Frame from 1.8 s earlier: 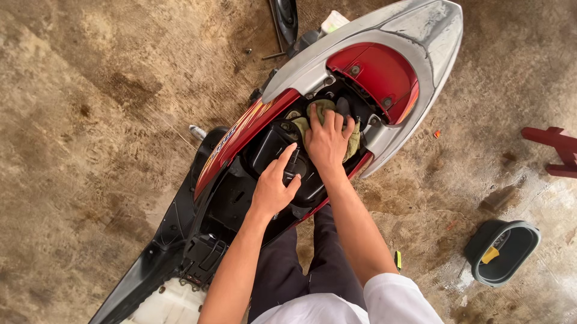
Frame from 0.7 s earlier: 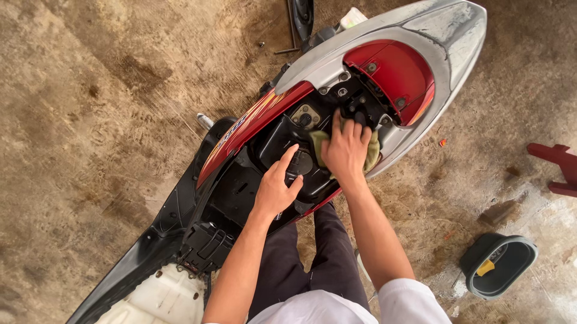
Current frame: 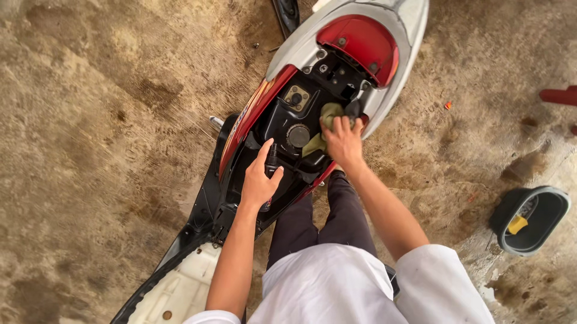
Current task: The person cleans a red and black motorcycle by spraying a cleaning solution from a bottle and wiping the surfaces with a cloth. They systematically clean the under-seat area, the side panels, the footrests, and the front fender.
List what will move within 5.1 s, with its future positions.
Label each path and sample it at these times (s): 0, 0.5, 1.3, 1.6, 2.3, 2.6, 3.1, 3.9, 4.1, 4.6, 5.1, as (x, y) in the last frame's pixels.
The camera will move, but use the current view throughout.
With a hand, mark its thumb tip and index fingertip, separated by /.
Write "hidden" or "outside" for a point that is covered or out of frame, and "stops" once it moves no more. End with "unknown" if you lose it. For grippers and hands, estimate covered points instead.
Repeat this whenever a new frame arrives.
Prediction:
green and dark gray cloth: (334, 126) (317, 168) (315, 163) (325, 130) (321, 115) (319, 150) (309, 171) (267, 149) (265, 133) (269, 135) (261, 128)
small black spray bottle: (269, 174) (290, 189) (264, 202) (262, 194) (270, 183) (259, 181) (253, 165) (240, 209) (244, 204) (243, 211) (249, 209)
left hand: (281, 169)/(271, 138) (304, 184)/(301, 150) (277, 196)/(263, 164) (273, 187)/(254, 159) (280, 172)/(252, 151) (267, 173)/(240, 156) (260, 161)/(239, 145) (244, 199)/(218, 188) (250, 197)/(226, 185) (249, 203)/(225, 191) (257, 202)/(232, 187)
right hand: (328, 138)/(322, 120) (306, 177)/(309, 152) (313, 176)/(307, 150) (318, 130)/(313, 113) (322, 151)/(311, 108) (320, 171)/(310, 151) (315, 189)/(303, 168) (272, 159)/(254, 140) (266, 148)/(250, 131) (257, 144)/(247, 129) (260, 146)/(249, 124)

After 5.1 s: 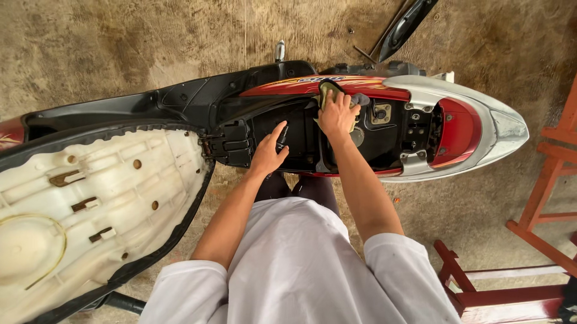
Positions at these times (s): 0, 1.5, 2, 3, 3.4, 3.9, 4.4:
green and dark gray cloth: (337, 101) (324, 157) (327, 173) (333, 176) (322, 183) (318, 176) (292, 157)
small black spray bottle: (278, 147) (280, 158) (287, 164) (295, 180) (283, 171) (242, 148) (249, 134)
left hand: (288, 148)/(284, 119) (287, 165)/(290, 138) (293, 170)/(297, 144) (303, 182)/(301, 158) (292, 172)/(281, 148) (248, 149)/(231, 127) (257, 136)/(240, 113)
right hand: (321, 111)/(333, 88) (314, 167)/(322, 147) (314, 184)/(326, 162) (322, 186)/(328, 166) (315, 194)/(319, 172) (313, 182)/(320, 162) (290, 164)/(290, 142)

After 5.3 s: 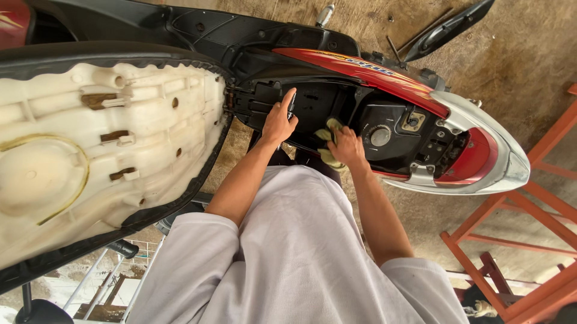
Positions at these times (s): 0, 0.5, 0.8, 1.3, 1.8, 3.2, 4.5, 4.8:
green and dark gray cloth: (332, 142) (314, 99) (299, 103) (303, 110) (309, 116) (307, 80) (348, 182) (285, 141)
small black spray bottle: (288, 112) (287, 120) (287, 118) (285, 114) (282, 103) (266, 90) (273, 160) (252, 168)
left hand: (295, 118)/(292, 86) (297, 121)/(293, 91) (296, 121)/(291, 93) (294, 119)/(291, 92) (290, 104)/(294, 75) (273, 94)/(267, 62) (279, 159)/(274, 141) (259, 169)/(254, 150)
right hand: (329, 143)/(333, 125) (304, 111)/(322, 86) (292, 119)/(293, 96) (303, 121)/(296, 102) (309, 128)/(311, 109) (314, 94)/(304, 75) (339, 186)/(354, 180) (275, 145)/(275, 133)

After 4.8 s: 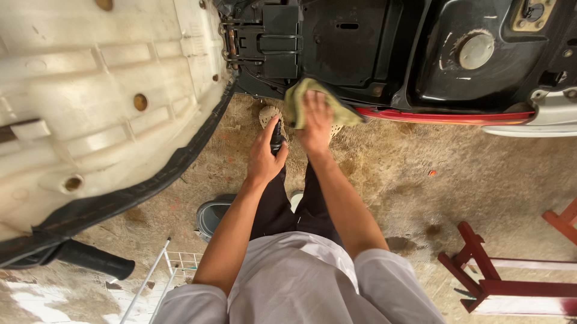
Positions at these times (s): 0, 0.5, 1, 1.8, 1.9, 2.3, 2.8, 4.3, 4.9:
green and dark gray cloth: (317, 103) (340, 104) (345, 116) (278, 159) (268, 165) (194, 214) (129, 256) (503, 279) outside
small black spray bottle: (276, 142) (268, 143) (269, 144) (252, 191) (238, 200) (181, 228) (117, 273) (462, 277) (549, 259)
black hinged motorcycle seat with cream underside: (81, 112) (81, 112) (81, 112) (81, 112) (81, 112) (81, 112) outside (431, 27) (411, 38)
left hand: (285, 142)/(275, 115) (277, 144)/(270, 116) (277, 145)/(272, 117) (273, 201)/(255, 176) (260, 208)/(244, 185) (200, 225)/(177, 216) (137, 264)/(117, 266) (487, 296)/(469, 270) (576, 273)/(553, 251)
right hand: (305, 112)/(302, 93) (326, 109)/(336, 98) (344, 115)/(352, 104) (277, 167)/(281, 157) (266, 176)/(269, 162) (196, 226)/(197, 210) unknown

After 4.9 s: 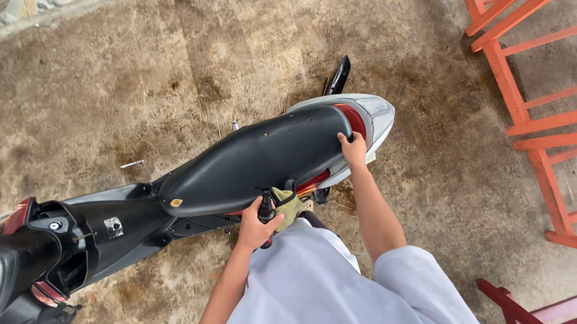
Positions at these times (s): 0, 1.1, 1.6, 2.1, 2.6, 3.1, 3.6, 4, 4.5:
green and dark gray cloth: (286, 205) (288, 178) (248, 191) (209, 190) (184, 232) (203, 185) (216, 181) (206, 213) (193, 242)
small black spray bottle: (266, 215) (270, 194) (240, 208) (178, 266) (122, 296) (171, 264) (177, 257) (164, 275) (154, 308)
left hand: (283, 217)/(270, 212) (285, 189)/(274, 189) (253, 198)/(244, 197) (185, 250)/(178, 251) (126, 278)/(117, 284) (168, 250)/(164, 256) (177, 245)/(138, 265) (166, 264)/(132, 272) (161, 302)/(140, 296)
right hand: (339, 136)/(351, 134) (327, 135)/(339, 116) (301, 156)/(294, 145) (226, 149)/(206, 163) (185, 237)/(186, 223) (204, 186)/(208, 177) (223, 181)/(222, 173) (205, 190)/(197, 190) (203, 247)/(204, 238)

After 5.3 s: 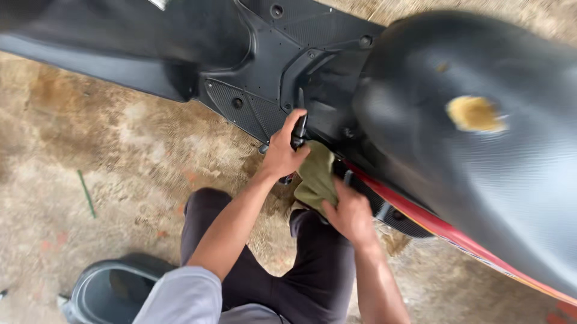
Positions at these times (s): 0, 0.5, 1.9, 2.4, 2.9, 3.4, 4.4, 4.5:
green and dark gray cloth: (317, 176) (320, 182) (274, 108) (334, 105) (332, 98) (308, 103) (300, 116) (315, 104)
small black spray bottle: (295, 144) (285, 123) (250, 126) (251, 128) (257, 135) (247, 140) (256, 141) (254, 144)
left hand: (306, 145)/(304, 109) (297, 114)/(291, 84) (260, 124)/(252, 92) (263, 126)/(255, 93) (268, 134)/(265, 101) (260, 135)/(253, 102) (269, 140)/(265, 106) (269, 138)/(264, 106)
right hand: (325, 203)/(334, 178) (332, 206)/(341, 181) (266, 127)/(263, 108) (321, 135)/(322, 123) (328, 102)/(339, 88) (309, 99)/(313, 87) (304, 113)/(307, 98) (319, 100)/(326, 86)

